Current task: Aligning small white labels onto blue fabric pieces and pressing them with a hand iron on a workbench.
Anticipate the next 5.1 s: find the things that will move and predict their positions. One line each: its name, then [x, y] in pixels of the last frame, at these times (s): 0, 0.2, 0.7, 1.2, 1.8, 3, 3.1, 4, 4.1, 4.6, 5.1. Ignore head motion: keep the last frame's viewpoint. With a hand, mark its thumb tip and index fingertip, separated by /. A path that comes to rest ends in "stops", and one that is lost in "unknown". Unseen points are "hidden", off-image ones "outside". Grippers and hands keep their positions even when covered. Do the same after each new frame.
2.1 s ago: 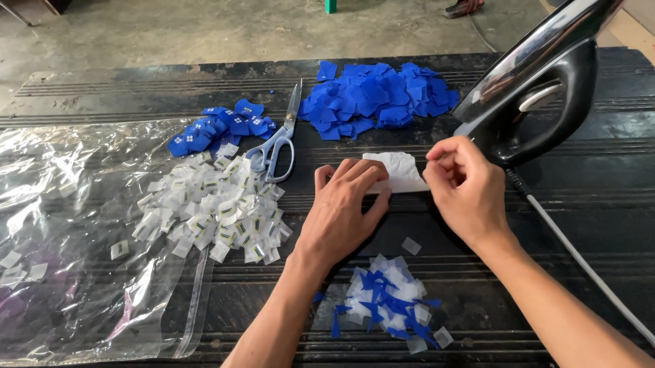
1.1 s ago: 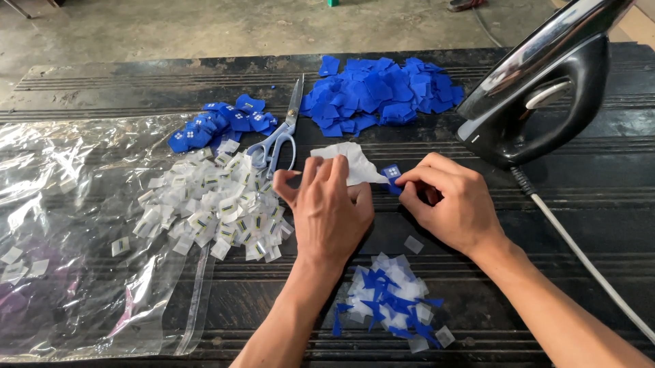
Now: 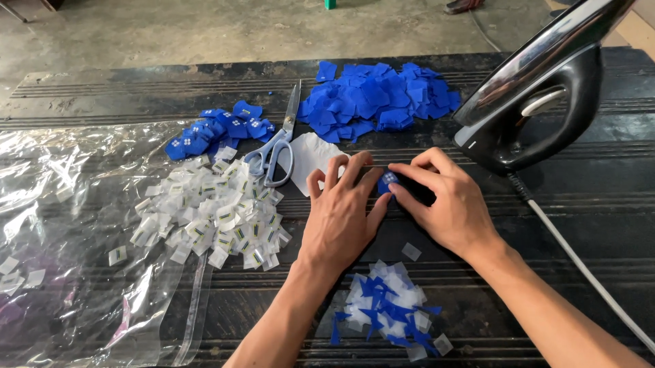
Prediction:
translucent label backing film: [390, 178] [389, 178] [388, 178] [390, 179] [392, 181] [389, 178] [388, 179] [407, 276] [408, 281] hidden hidden
left hand: [388, 196]/[379, 174] [386, 197]/[380, 177] [387, 190]/[381, 179] [387, 191]/[384, 181] [386, 192]/[387, 179] [381, 190]/[376, 158] [381, 190]/[377, 158] [372, 182]/[375, 171] [372, 184]/[375, 174] [376, 182]/[380, 172] [305, 140]/[309, 131]
right hand: [391, 188]/[394, 169] [391, 185]/[392, 171] [392, 185]/[392, 172] [394, 183]/[392, 173] [392, 186]/[390, 173] [390, 186]/[391, 182] [391, 186]/[390, 181] [407, 275]/[405, 274] [404, 280]/[411, 284] [401, 226]/[401, 234] [401, 184]/[396, 187]

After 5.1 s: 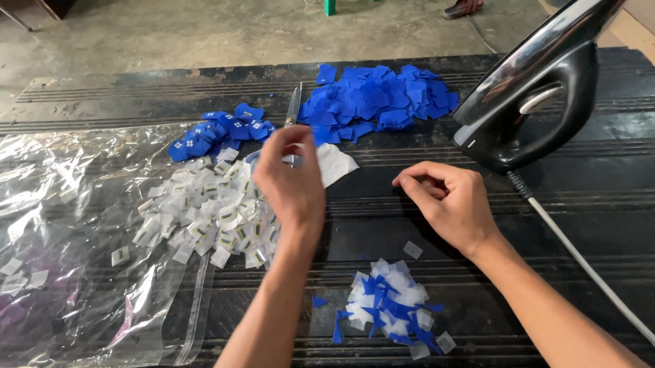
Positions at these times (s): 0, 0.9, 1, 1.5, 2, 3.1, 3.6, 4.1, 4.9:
small blue fabric piece: hidden hidden hidden hidden [384, 124] [387, 158] [392, 174] [390, 180] [388, 181]
left hand: [307, 139]/[310, 129] [345, 157]/[352, 143] [352, 162]/[359, 145] [358, 174]/[362, 160] [358, 174]/[360, 160] [357, 175]/[360, 159] [385, 185]/[383, 172] [359, 173]/[368, 162] [351, 170]/[355, 153]
right hand: [402, 182]/[397, 184] [399, 179]/[394, 179] [393, 179]/[393, 177] [387, 133]/[390, 109] [387, 129]/[387, 119] [399, 165]/[392, 152] [400, 181]/[395, 158] [398, 180]/[396, 161] [394, 185]/[394, 171]

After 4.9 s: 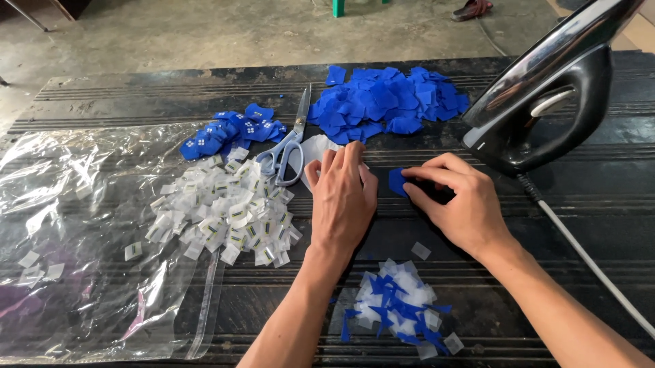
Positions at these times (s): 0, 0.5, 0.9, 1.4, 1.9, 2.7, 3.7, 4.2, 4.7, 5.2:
left hand: [360, 171]/[364, 154] [340, 182]/[345, 167] [269, 214]/[266, 200] [270, 194]/[272, 178] [254, 227]/[260, 210] [374, 166]/[379, 157] [398, 173]/[403, 167] stops
right hand: [403, 186]/[403, 172] [409, 178]/[408, 171] [409, 178]/[406, 171] [410, 178]/[406, 173] [410, 177]/[406, 173] [414, 168]/[407, 166] [413, 172]/[414, 168] [408, 179]/[410, 161] [413, 174]/[411, 169] [408, 186]/[409, 172]

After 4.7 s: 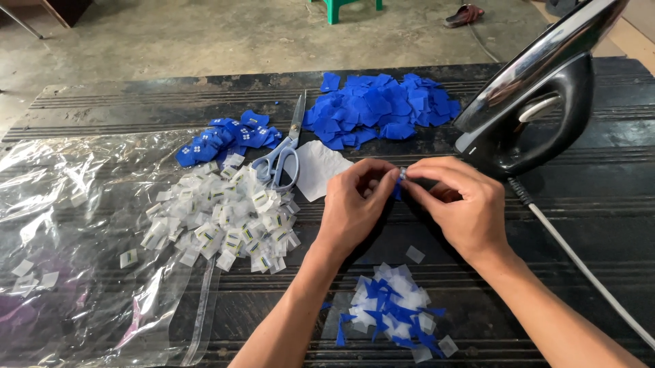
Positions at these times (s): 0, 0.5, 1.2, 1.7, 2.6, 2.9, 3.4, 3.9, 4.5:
small white transfer label: [402, 175] [399, 180] [401, 180] [397, 178] [391, 179] stops
left hand: [395, 173]/[397, 171] [396, 178]/[399, 173] [394, 181]/[400, 172] [390, 180]/[388, 153] [389, 193]/[388, 182] [389, 192]/[383, 184] stops

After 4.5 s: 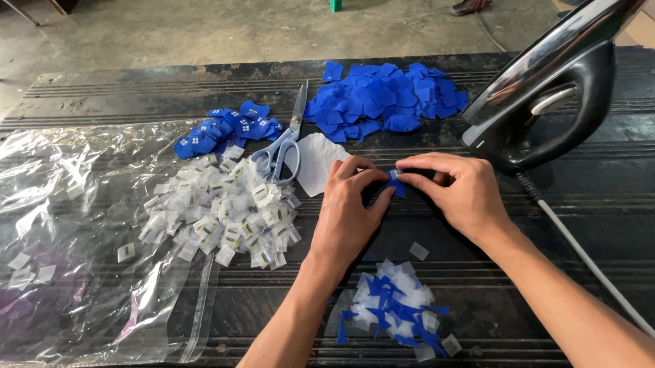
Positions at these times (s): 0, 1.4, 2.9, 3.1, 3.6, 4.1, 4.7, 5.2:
white paper pressing sheet: [320, 160] [323, 150] [403, 189] [404, 188] [409, 189] stops
black and chrome hand iron: [551, 88] [551, 88] [551, 88] [551, 88] [551, 88] [551, 88] [548, 88] [506, 184]
left hand: [392, 189]/[386, 180] [330, 172]/[333, 166] [399, 194]/[381, 171] stops
right hand: [402, 174]/[398, 164] [424, 153]/[415, 150] [409, 177]/[413, 167] [409, 178]/[414, 168] [456, 151]/[463, 153] [557, 124]/[618, 146] [599, 78]/[612, 93] [473, 151]/[518, 143]

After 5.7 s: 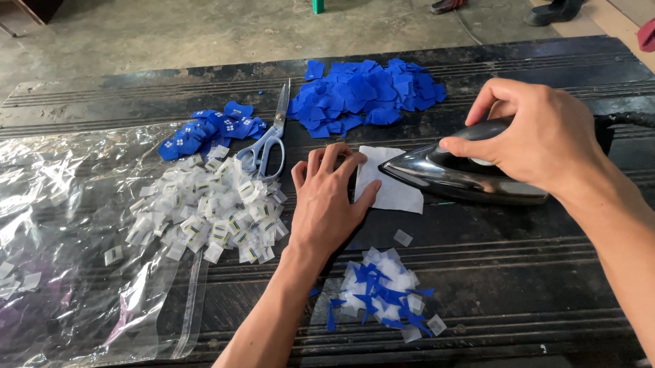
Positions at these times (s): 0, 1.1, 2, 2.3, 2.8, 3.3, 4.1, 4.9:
white paper pressing sheet: [389, 181] [389, 181] [390, 179] [389, 177] [388, 176] [388, 165] [383, 146] [336, 157]
black and chrome hand iron: [474, 164] [479, 160] [501, 83] stops
left hand: [379, 183]/[366, 162] [379, 183]/[365, 163] [378, 182]/[365, 162] [378, 180]/[363, 162] [390, 211]/[382, 169] [376, 191]/[378, 183] [361, 165]/[365, 161] [331, 159]/[322, 156]
right hand: [441, 143]/[482, 130] [444, 135]/[482, 127] [569, 62]/[549, 76] [580, 74]/[574, 88] [420, 163]/[418, 163] [422, 150]/[422, 146] [395, 182]/[385, 181] [394, 178]/[391, 184]

